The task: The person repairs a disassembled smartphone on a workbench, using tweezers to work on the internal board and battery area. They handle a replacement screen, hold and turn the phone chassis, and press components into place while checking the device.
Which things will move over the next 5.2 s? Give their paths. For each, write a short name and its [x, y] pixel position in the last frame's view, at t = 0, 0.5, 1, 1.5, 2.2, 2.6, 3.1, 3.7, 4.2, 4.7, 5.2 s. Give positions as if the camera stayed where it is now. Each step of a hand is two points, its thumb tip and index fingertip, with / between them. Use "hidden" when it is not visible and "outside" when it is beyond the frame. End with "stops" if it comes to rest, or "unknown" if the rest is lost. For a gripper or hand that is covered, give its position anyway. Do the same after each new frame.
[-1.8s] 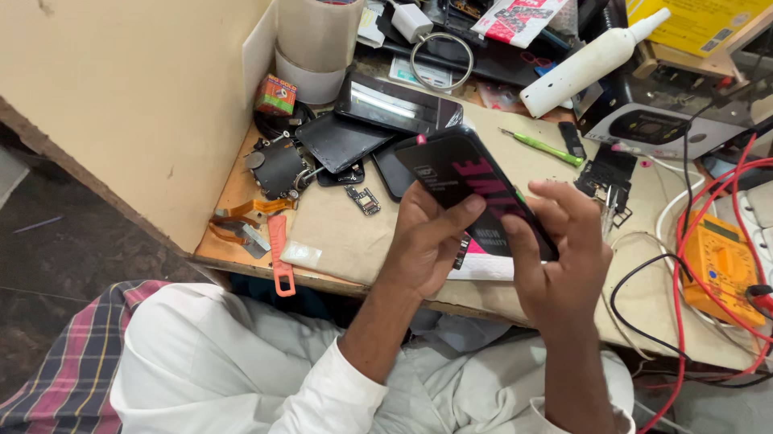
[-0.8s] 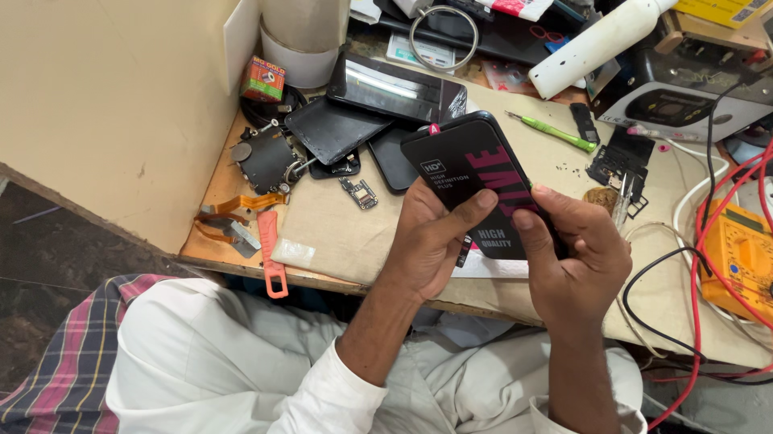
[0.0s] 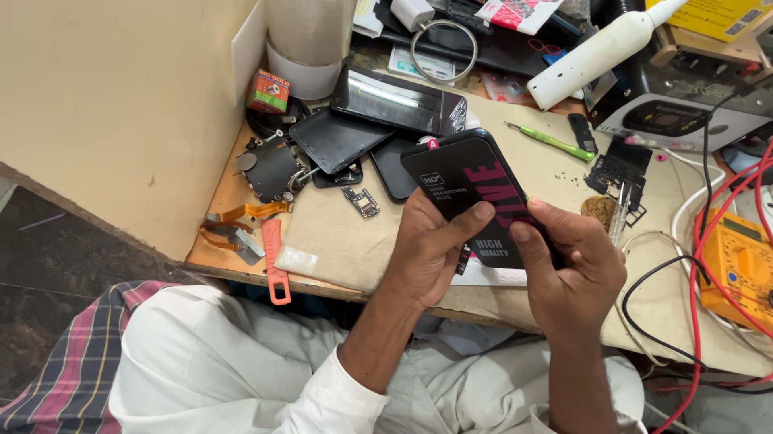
black smartphone with open back and printed screen film: [476, 199] [474, 198] [474, 196] [473, 195] [482, 188] [488, 191] [487, 191] [483, 192] [476, 195] [465, 195] [455, 183]
left hand: [488, 210]/[483, 177] [487, 206]/[481, 173] [487, 203]/[479, 171] [485, 202]/[479, 171] [464, 181]/[472, 152] [436, 170]/[474, 152] [445, 172]/[471, 148] [450, 177]/[469, 151] [428, 169]/[463, 150] [417, 163]/[459, 142] [413, 152]/[459, 135]
right hand: [519, 228]/[538, 211] [519, 226]/[535, 207] [517, 224]/[533, 206] [517, 223]/[533, 205] [525, 207]/[537, 185] [530, 202]/[537, 181] [529, 203]/[534, 182] [525, 206]/[531, 185] [504, 200]/[509, 182] [488, 199]/[493, 181] [482, 188]/[485, 170]

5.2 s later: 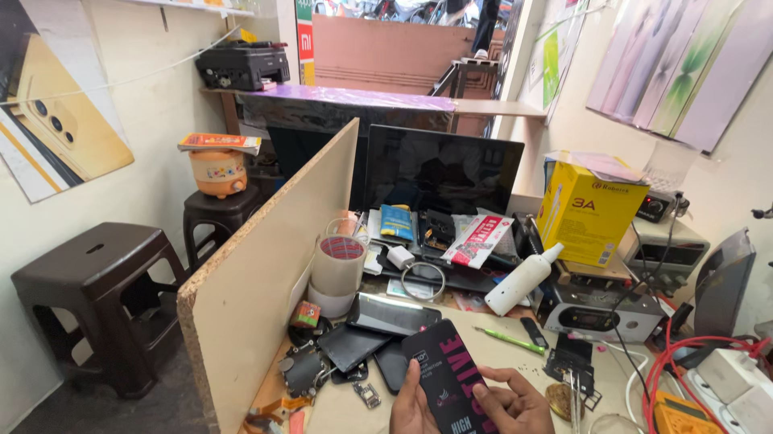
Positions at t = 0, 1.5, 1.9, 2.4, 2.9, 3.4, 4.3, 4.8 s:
black smartphone with open back and printed screen film: [452, 386] [454, 403] outside outside outside outside stops
left hand: [412, 359]/[447, 344] [425, 396]/[425, 356] [378, 406]/[434, 368] [377, 411]/[439, 374] [374, 409]/[443, 376] [389, 410]/[461, 376] stops
right hand: [478, 390]/[478, 374] [462, 431]/[490, 393] outside outside outside outside outside outside/[473, 432]

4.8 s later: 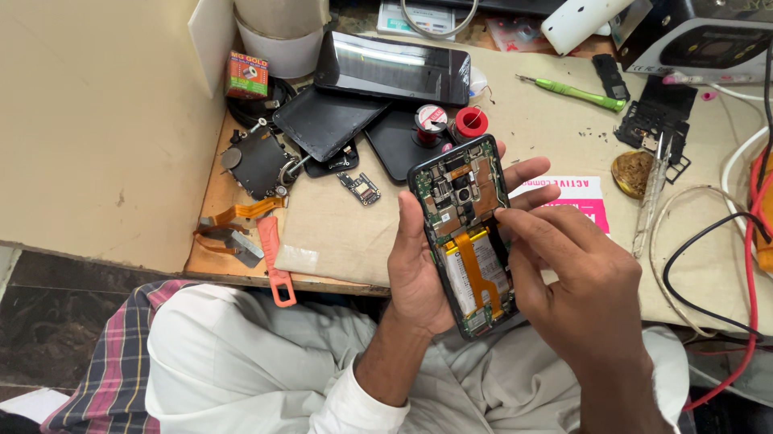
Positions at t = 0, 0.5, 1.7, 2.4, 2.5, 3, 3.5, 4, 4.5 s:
black smartphone with open back and printed screen film: [472, 236] [476, 239] [479, 243] [481, 247] [486, 248] [493, 247] [470, 235] stops
left hand: [393, 191]/[496, 146] [398, 195]/[504, 150] [402, 199]/[509, 163] [404, 197]/[518, 173] [407, 194]/[518, 175] [427, 209]/[505, 205] [386, 180]/[486, 163] stops
right hand: [519, 244]/[505, 210] [516, 247]/[506, 218] [517, 233]/[499, 225] [530, 235]/[506, 207] [541, 241]/[510, 198] [534, 243]/[511, 192] [557, 272]/[513, 243] [532, 302]/[505, 276] [524, 293]/[503, 260]

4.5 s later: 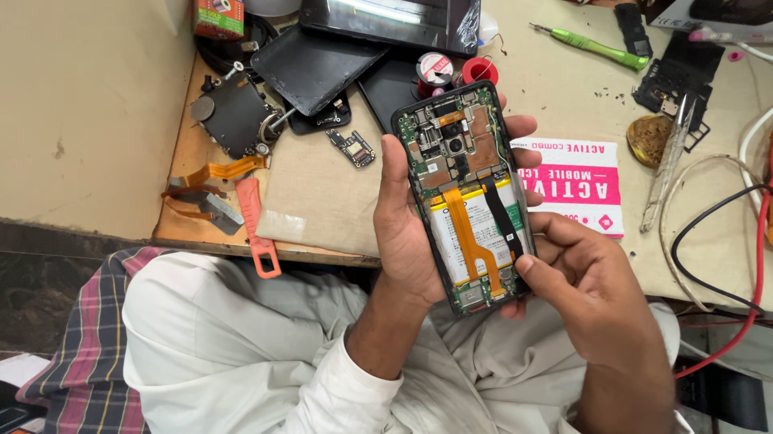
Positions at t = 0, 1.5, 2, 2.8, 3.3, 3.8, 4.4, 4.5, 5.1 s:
black smartphone with open back and printed screen film: [466, 199] [514, 256] [536, 215] [503, 176] [500, 177] [487, 179] [482, 165] stops
left hand: [379, 138]/[488, 121] [465, 212]/[494, 184] [496, 189]/[511, 141] [495, 176]/[481, 115] [497, 178]/[479, 115] [489, 162]/[476, 101] [483, 147]/[469, 91] stops
right hand: [522, 263]/[501, 229] [554, 295]/[479, 271] [585, 250]/[474, 251] [526, 221]/[565, 169] [524, 217]/[556, 167] [507, 197]/[531, 154] [505, 180]/[526, 136] stops

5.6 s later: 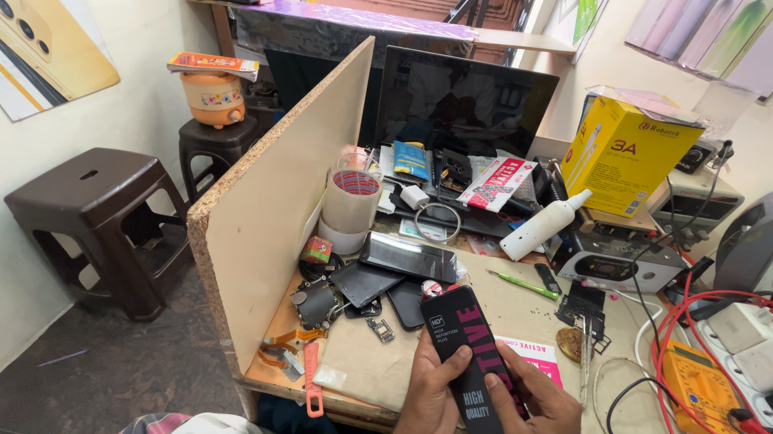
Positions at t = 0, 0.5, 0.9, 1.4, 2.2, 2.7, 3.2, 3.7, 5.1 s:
black smartphone with open back and printed screen film: [471, 364] [470, 365] [470, 365] [476, 364] [481, 361] [480, 362] [478, 362] [423, 406] [450, 397]
left hand: [469, 349]/[456, 310] [468, 349]/[458, 310] [470, 348]/[458, 309] [473, 355]/[459, 311] [481, 354]/[464, 315] [482, 353]/[465, 314] [477, 358]/[460, 315] [390, 403]/[421, 351] [442, 401]/[443, 374]
right hand: [491, 380]/[502, 345] [490, 381]/[501, 346] [491, 380]/[500, 346] [496, 386]/[508, 349] [505, 383]/[515, 347] [505, 382]/[514, 346] [500, 386]/[512, 349] outside/[424, 428] [468, 429]/[485, 413]

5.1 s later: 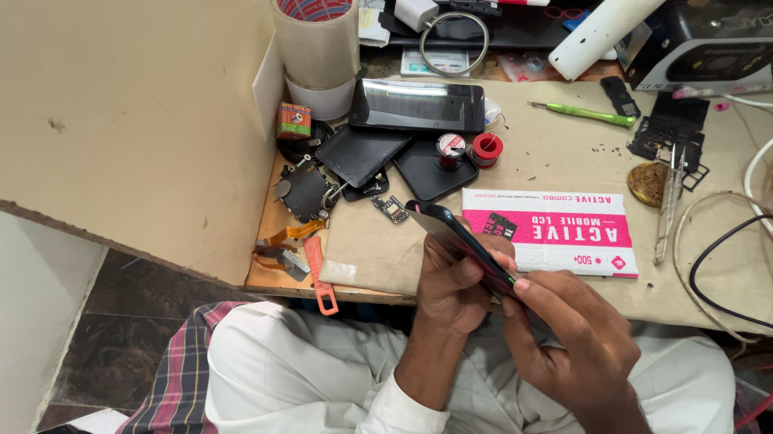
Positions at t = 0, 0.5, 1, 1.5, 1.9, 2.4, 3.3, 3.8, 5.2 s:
black smartphone with open back and printed screen film: [483, 263] [475, 283] [458, 318] [447, 330] [473, 296] [500, 248] [525, 216] stops
left hand: [474, 268]/[474, 237] [459, 290]/[453, 255] [422, 285]/[429, 288] [420, 293]/[418, 299] [446, 298]/[449, 269] [502, 233]/[501, 212] [537, 197]/[522, 180] stops
right hand: [507, 294]/[528, 281] [499, 312]/[508, 304] [469, 358]/[477, 349] [462, 391]/[456, 364] [500, 327]/[508, 314] [533, 273]/[551, 247] [565, 240]/[581, 198] [561, 238]/[577, 196] [556, 238]/[572, 197]

